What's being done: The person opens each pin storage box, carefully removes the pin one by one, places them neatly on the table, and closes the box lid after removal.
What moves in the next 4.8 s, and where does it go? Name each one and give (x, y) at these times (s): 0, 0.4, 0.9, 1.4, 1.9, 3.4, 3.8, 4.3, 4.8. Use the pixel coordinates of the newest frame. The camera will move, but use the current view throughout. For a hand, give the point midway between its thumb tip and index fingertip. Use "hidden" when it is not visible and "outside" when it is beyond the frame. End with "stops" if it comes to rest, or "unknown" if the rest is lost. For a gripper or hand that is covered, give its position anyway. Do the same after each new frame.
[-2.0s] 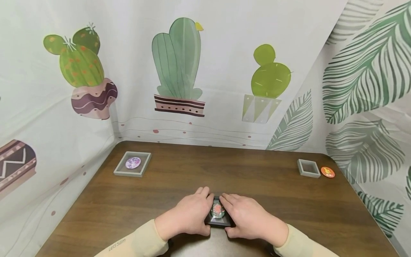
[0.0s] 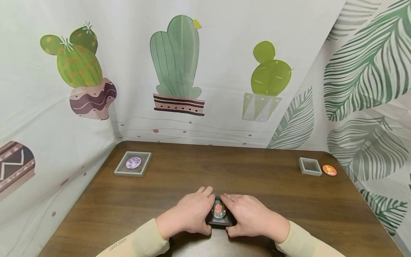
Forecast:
left hand: (206, 214) (205, 215) (206, 213) (207, 214) (207, 215) (207, 206) (208, 205) stops
right hand: (220, 211) (220, 210) (220, 209) (220, 207) (220, 204) (223, 198) (223, 194) (224, 191) (226, 189)

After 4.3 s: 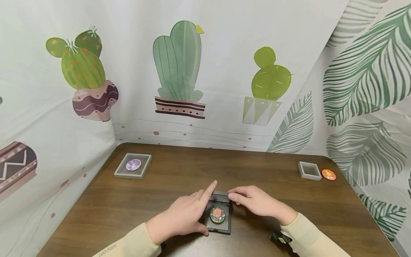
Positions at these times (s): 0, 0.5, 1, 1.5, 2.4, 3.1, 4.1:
right hand: (224, 193) (226, 192) (225, 191) (225, 189) (223, 188) (215, 205) (215, 220)

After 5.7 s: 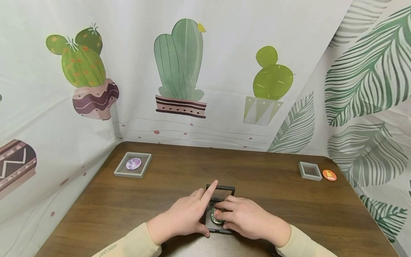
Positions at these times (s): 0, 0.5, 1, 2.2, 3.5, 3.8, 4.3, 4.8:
round green pin with orange center: (218, 216) (219, 217) (220, 216) (239, 208) (270, 173) (276, 171) (281, 170) (283, 170)
right hand: (215, 222) (217, 222) (218, 219) (237, 210) (265, 175) (270, 174) (275, 173) (278, 174)

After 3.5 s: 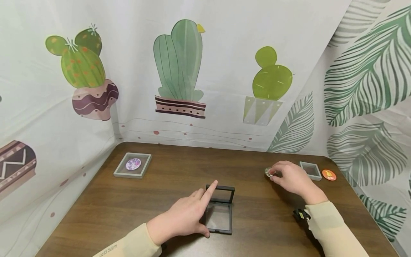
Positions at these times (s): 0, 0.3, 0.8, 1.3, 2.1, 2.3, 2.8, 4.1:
round green pin with orange center: (270, 173) (275, 171) (280, 170) (282, 170) (285, 170) stops
right hand: (265, 175) (270, 174) (275, 173) (278, 174) (280, 172) stops

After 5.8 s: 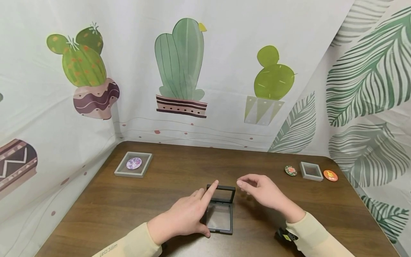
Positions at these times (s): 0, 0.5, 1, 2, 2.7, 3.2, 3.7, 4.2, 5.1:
left hand: (211, 207) (210, 207) (211, 207) (209, 204) (208, 207) (207, 214) stops
right hand: (233, 182) (228, 187) (226, 189) (225, 195) (224, 205) (223, 209) (222, 212) (221, 214) (221, 215)

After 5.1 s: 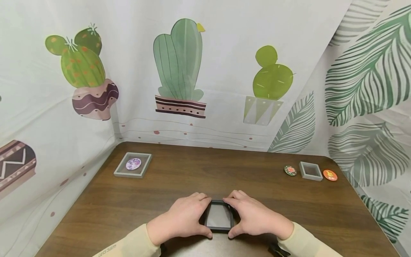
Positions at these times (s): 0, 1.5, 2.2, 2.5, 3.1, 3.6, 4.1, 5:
left hand: (207, 216) (207, 216) (197, 187) (184, 170) (161, 157) (145, 154) (137, 156) (134, 163)

